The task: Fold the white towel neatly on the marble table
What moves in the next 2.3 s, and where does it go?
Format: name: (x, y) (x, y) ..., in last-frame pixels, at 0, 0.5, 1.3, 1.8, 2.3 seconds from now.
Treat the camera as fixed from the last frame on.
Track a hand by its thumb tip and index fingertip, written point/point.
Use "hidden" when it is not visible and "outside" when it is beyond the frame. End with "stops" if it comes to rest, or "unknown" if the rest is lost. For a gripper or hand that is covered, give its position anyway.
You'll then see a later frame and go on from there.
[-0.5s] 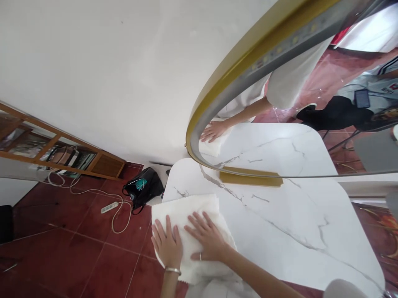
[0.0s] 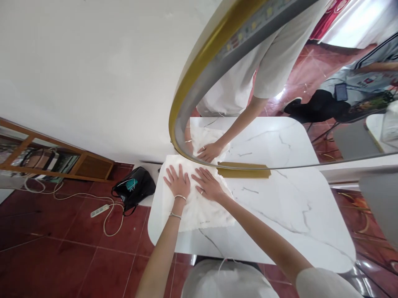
white towel: (194, 195) (197, 230) (250, 233) (255, 244) (252, 253)
left hand: (186, 175)/(180, 166) (181, 223)/(174, 212) (221, 193)/(224, 187) (231, 210)/(230, 210) (230, 218)/(223, 221)
right hand: (197, 186)/(193, 176) (199, 258)/(189, 231) (251, 200)/(247, 189) (236, 209)/(233, 207) (279, 214)/(285, 215)

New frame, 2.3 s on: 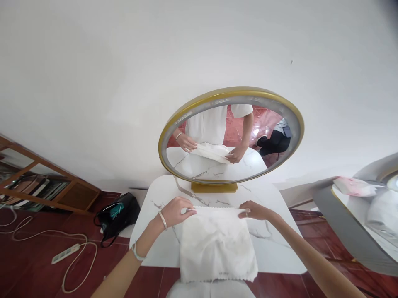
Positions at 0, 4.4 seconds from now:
white towel: (216, 244) (202, 152)
left hand: (197, 210)/(193, 215) (187, 155)/(174, 147)

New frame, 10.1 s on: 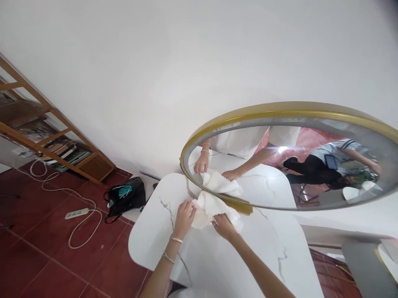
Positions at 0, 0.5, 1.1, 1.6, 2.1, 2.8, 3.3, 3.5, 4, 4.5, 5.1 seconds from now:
white towel: (213, 209) (217, 225) (218, 237) (224, 239) (245, 245) (255, 261) outside (319, 283) (274, 257) (273, 242) (281, 246)
left hand: (194, 208)/(195, 209) (202, 222)/(206, 224) (204, 238)/(208, 245) (194, 221)/(201, 221) (191, 218)/(187, 218) (199, 230)/(196, 233) (276, 271)/(274, 270) (265, 225)/(267, 220) (259, 218)/(255, 205) (262, 205)/(253, 198) (282, 226)/(283, 214)

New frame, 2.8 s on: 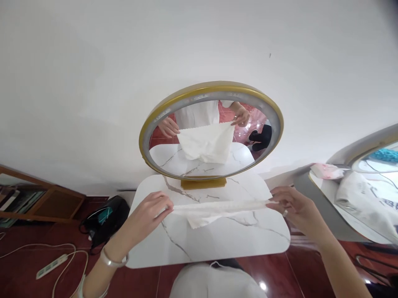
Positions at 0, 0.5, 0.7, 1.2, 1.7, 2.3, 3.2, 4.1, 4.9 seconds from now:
white towel: (218, 212) (286, 236) (268, 209) (249, 210) (247, 200) (252, 200) (248, 196) (246, 219) (220, 216)
left hand: (170, 209)/(170, 213) (227, 209)/(228, 210) (228, 187)/(230, 184) (233, 187)/(227, 178) (233, 176)/(226, 173) (250, 185)/(249, 176) (239, 182)/(235, 173) (244, 234)/(239, 217) (213, 195)/(209, 186)
right hand: (269, 205)/(271, 197) (340, 204)/(342, 196) (292, 189)/(291, 179) (251, 191)/(249, 182) (237, 181)/(234, 173) (253, 186)/(253, 177) (251, 190)/(250, 180) (253, 204)/(257, 195) (217, 195)/(218, 184)

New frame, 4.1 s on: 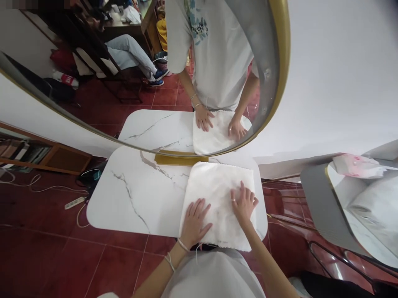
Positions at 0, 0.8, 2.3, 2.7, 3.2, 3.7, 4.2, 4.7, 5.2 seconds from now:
white towel: (219, 205) (190, 198) (121, 204) (128, 217) (143, 187) (122, 204) (181, 199) (163, 208) (182, 207)
left hand: (211, 220)/(211, 203) (190, 174)/(187, 164) (110, 186)/(104, 178) (118, 209)/(108, 198) (139, 164)/(136, 155) (117, 190)/(111, 180) (181, 185)/(179, 171) (162, 216)/(162, 199) (180, 221)/(179, 202)
right hand: (232, 191)/(241, 182) (193, 176)/(196, 164) (115, 188)/(116, 179) (128, 240)/(119, 223) (145, 181)/(143, 170) (119, 203)/(119, 188) (188, 190)/(188, 179) (163, 209)/(167, 192) (178, 231)/(181, 209)

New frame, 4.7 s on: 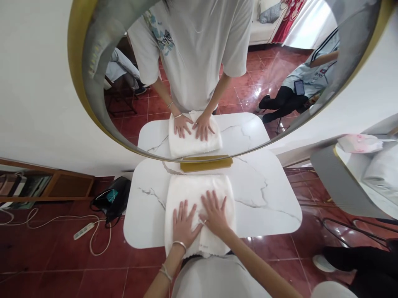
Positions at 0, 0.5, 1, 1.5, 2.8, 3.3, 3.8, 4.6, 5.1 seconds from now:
white towel: (199, 214) (218, 209) (258, 202) (264, 202) (263, 207) (280, 183) (273, 86) (227, 55) (166, 135)
left hand: (199, 222)/(195, 205) (219, 223)/(213, 205) (246, 185)/(238, 176) (241, 173)/(238, 170) (249, 175)/(249, 180) (235, 151)/(240, 157) (353, 43)/outside outside (125, 154)/(140, 156)
right hand: (200, 215)/(200, 198) (221, 233)/(220, 211) (269, 196)/(264, 191) (272, 188)/(268, 182) (302, 187)/(297, 182) (346, 164)/(339, 163) (309, 102)/(353, 76) outside (136, 144)/(108, 143)

